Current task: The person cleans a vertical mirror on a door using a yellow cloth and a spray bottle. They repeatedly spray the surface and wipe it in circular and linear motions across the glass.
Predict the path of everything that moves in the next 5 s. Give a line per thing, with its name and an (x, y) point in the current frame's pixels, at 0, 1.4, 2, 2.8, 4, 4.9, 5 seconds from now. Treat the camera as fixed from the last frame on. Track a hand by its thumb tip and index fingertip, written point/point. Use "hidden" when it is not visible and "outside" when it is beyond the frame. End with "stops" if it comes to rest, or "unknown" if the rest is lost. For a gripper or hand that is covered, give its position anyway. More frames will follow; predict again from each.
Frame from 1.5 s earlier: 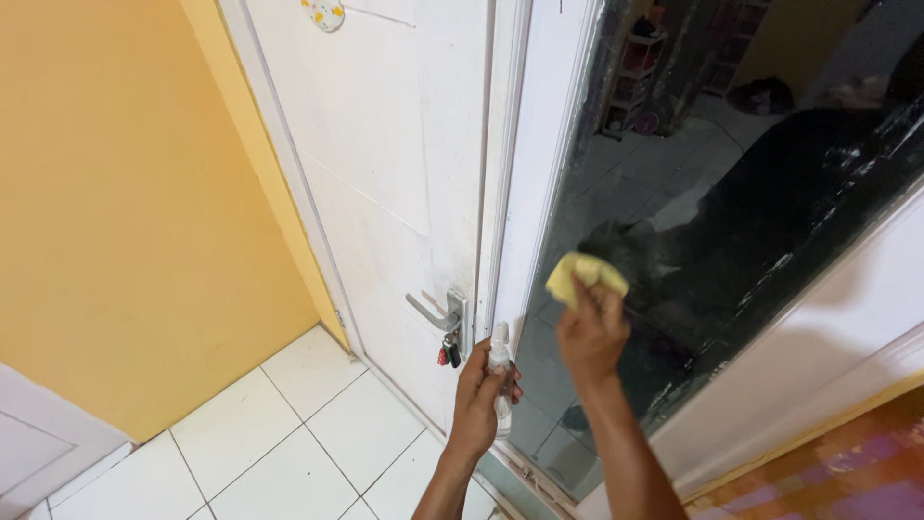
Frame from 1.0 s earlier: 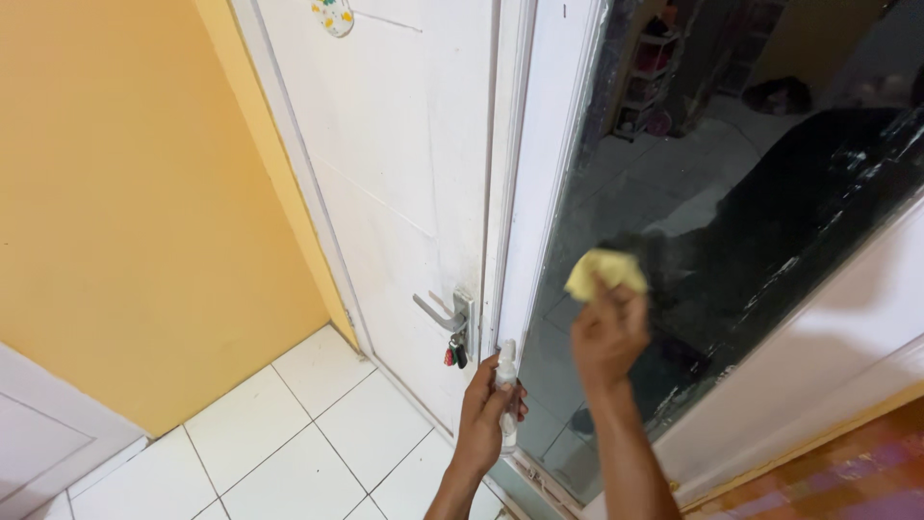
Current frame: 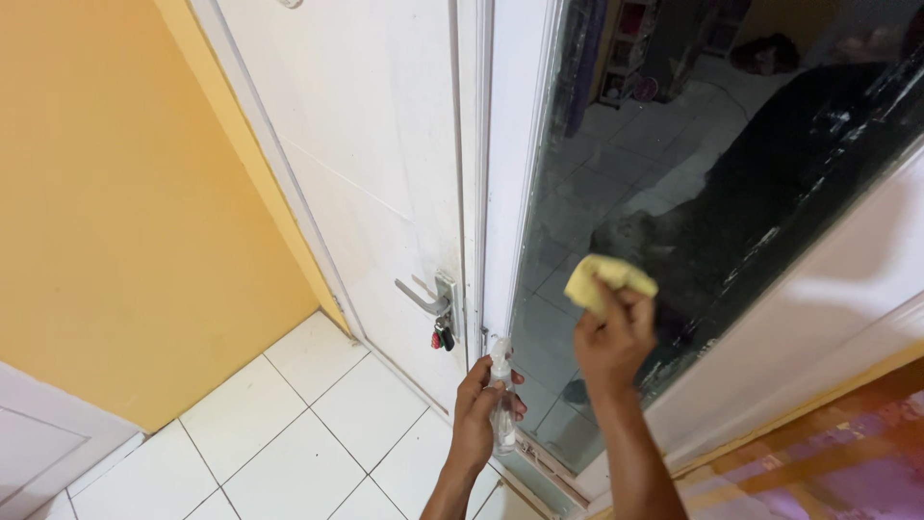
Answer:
yellow cloth: (608, 282) (544, 339) (525, 359) (526, 339) (568, 319) (530, 266) (529, 226)
clear spray bottle: (501, 396) (520, 415) (534, 416) (571, 447) (647, 426) (610, 415) (609, 411)
left hand: (498, 387)/(511, 360) (503, 390)/(544, 382) (535, 408)/(549, 377) (522, 350)/(524, 336) (576, 342)/(584, 317) (531, 292)/(541, 264) (535, 251)/(538, 224)
right hand: (598, 303)/(599, 278) (556, 354)/(550, 344) (566, 382)/(576, 361) (546, 413)/(549, 408) (655, 403)/(651, 375) (629, 383)/(609, 360) (632, 381)/(609, 359)

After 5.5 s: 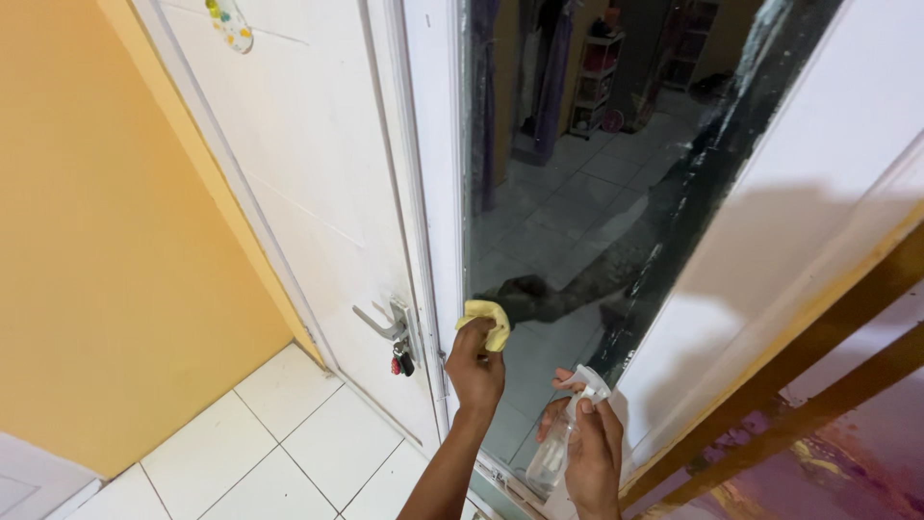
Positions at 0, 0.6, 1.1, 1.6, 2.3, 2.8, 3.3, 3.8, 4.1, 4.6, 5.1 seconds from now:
yellow cloth: (485, 322) (489, 255) (489, 275) (503, 340) (511, 337) (525, 260) (521, 242) (523, 349) (533, 247) (535, 319) (529, 319)
clear spray bottle: (562, 432) (563, 444) (563, 450) (558, 450) (563, 448) (561, 453) (564, 441) (569, 430) (574, 445) (580, 464) (578, 460)
left hand: (495, 339)/(492, 321) (499, 280)/(503, 254) (494, 306)/(499, 279) (505, 355)/(510, 337) (517, 360)/(523, 340) (527, 295)/(534, 271) (519, 284)/(536, 255) (522, 373)/(534, 353) (528, 291)/(546, 263) (531, 354)/(548, 328) (526, 350)/(541, 328)
right hand: (587, 396)/(560, 376) (586, 410)/(558, 391) (587, 412)/(559, 396) (582, 415)/(556, 396) (595, 414)/(562, 394) (592, 418)/(562, 398) (593, 417)/(567, 394) (593, 406)/(570, 378) (597, 421)/(576, 390) (605, 435)/(581, 403) (604, 432)/(583, 399)

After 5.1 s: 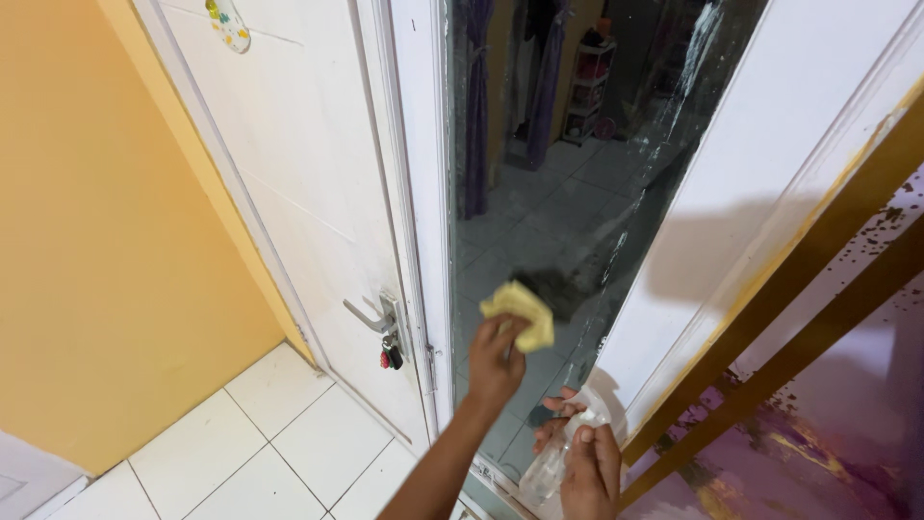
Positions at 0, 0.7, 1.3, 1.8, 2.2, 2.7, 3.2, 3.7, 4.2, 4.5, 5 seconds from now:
yellow cloth: (518, 313) (535, 302) (542, 240) (531, 259) (520, 326) (531, 232) (532, 342) (550, 246) (557, 248) (557, 301) (570, 237)
clear spray bottle: (560, 449) (562, 435) (559, 443) (565, 440) (569, 429) (581, 366) (582, 388) (592, 394) (587, 398) (593, 402) (580, 403)
left hand: (514, 343)/(529, 322) (527, 336)/(544, 313) (534, 284)/(556, 253) (524, 300)/(543, 271) (519, 351)/(532, 332) (527, 273)/(546, 243) (527, 365)/(545, 345) (538, 288)/(558, 260) (542, 292)/(566, 263) (543, 337)/(566, 313) (551, 279)/(580, 252)
right hand: (586, 422)/(568, 392) (596, 413)/(572, 384) (593, 415)/(566, 386) (594, 415)/(571, 388) (595, 405)/(572, 379) (625, 351)/(574, 316) (623, 364)/(578, 336) (635, 371)/(588, 342) (632, 373)/(580, 342) (638, 377)/(587, 346) (624, 379)/(572, 348)

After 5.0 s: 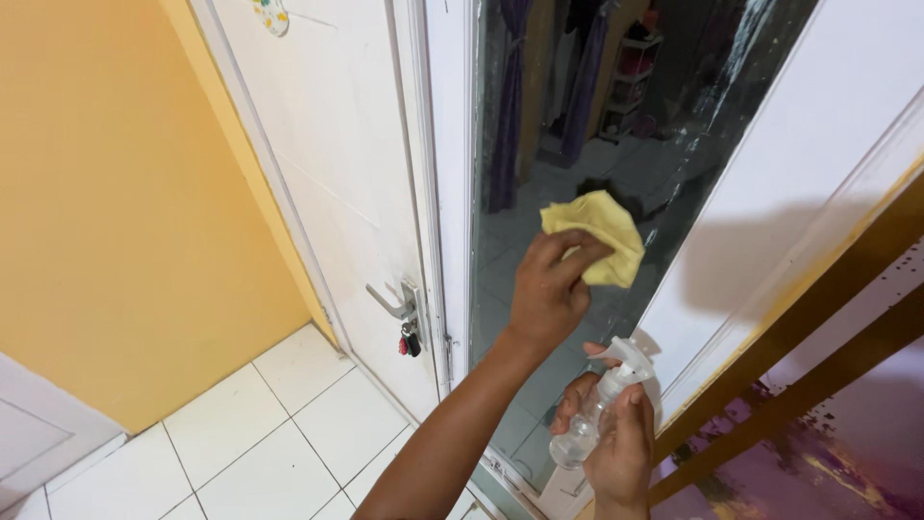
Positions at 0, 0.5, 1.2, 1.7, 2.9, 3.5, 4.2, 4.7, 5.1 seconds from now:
yellow cloth: (595, 237) (574, 324) (575, 328) (599, 296) (609, 236) (565, 344) (557, 359) (564, 340) (559, 282)
clear spray bottle: (595, 406) (613, 411) (612, 415) (613, 416) (621, 413) (614, 412) (615, 412) (606, 399) (604, 402)
left hand: (572, 279)/(604, 252) (559, 359)/(584, 335) (561, 362)/(583, 336) (585, 335)/(613, 311) (597, 283)/(622, 254) (557, 378)/(575, 354) (546, 388)/(565, 366) (555, 368)/(569, 348) (547, 317)/(567, 295)
right hand: (643, 385)/(590, 350) (663, 392)/(609, 353) (660, 397)/(606, 357) (659, 402)/(603, 363) (665, 401)/(612, 359) (663, 397)/(609, 359) (663, 395)/(618, 357) (660, 383)/(608, 343) (655, 383)/(605, 343)

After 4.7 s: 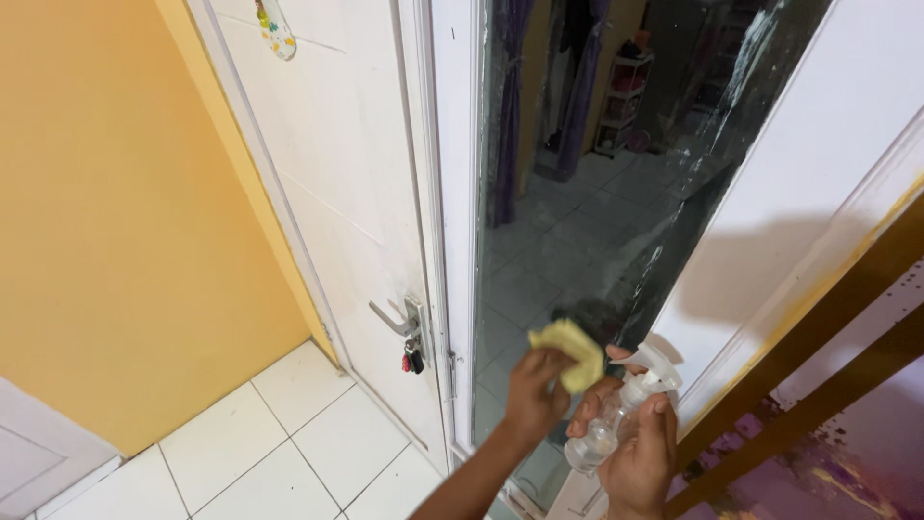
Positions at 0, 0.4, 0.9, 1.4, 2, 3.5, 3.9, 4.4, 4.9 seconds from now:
yellow cloth: (569, 352) (563, 295) (556, 354) (566, 307) (565, 270) (558, 283) (545, 305) (530, 338) (531, 239)
clear spray bottle: (614, 413) (611, 415) (604, 418) (604, 417) (597, 415) (600, 417) (598, 416) (597, 412) (578, 410)
left hand: (560, 381)/(574, 361) (552, 330)/(572, 308) (550, 384)/(565, 360) (564, 335)/(573, 315) (555, 310)/(572, 283) (552, 317)/(565, 293) (542, 338)/(552, 313) (529, 365)/(539, 341) (526, 277)/(538, 249)
right hand: (668, 396)/(614, 356) (663, 396)/(611, 356) (650, 396)/(603, 361) (651, 396)/(603, 361) (646, 395)/(596, 357) (644, 393)/(598, 360) (644, 393)/(598, 360) (642, 390)/(594, 357) (618, 386)/(573, 357)

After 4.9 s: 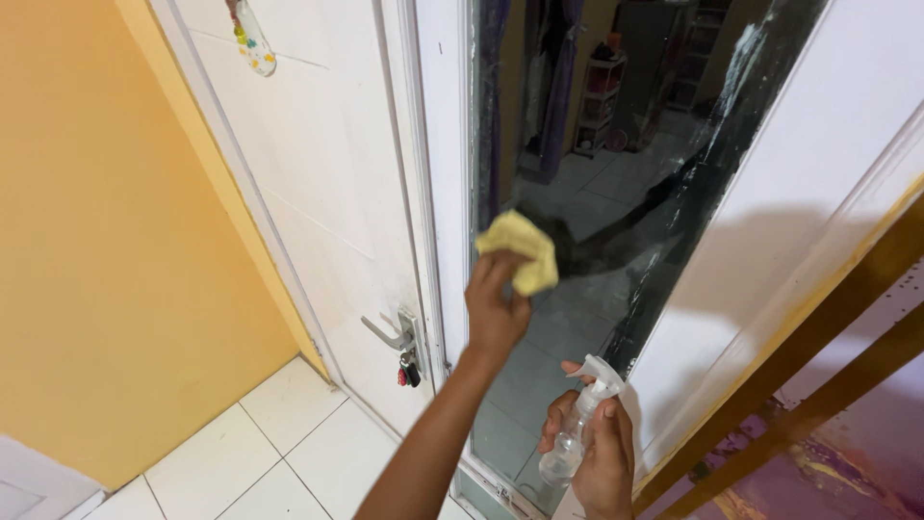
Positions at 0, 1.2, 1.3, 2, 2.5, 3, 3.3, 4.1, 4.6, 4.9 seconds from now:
yellow cloth: (518, 250) (504, 273) (501, 241) (495, 255) (508, 332) (498, 273) (496, 310) (489, 265) (498, 312) (496, 195)
clear spray bottle: (576, 422) (579, 405) (577, 403) (580, 402) (580, 407) stops
left hand: (516, 288)/(526, 260) (499, 310)/(511, 282) (499, 278)/(512, 251) (491, 292)/(501, 266) (509, 363)/(520, 338) (498, 305)/(504, 281) (495, 341)/(501, 315) (486, 297)/(493, 270) (494, 341)/(503, 315) (492, 236)/(503, 204)
right hand: (614, 395)/(568, 367) (617, 377)/(571, 353) (615, 376)/(569, 351) (620, 375)/(572, 350) (620, 379)/(575, 356) (616, 381)/(569, 354) (616, 380)/(569, 355) (609, 382)/(563, 356) (613, 382)/(567, 358) (617, 384)/(567, 357)

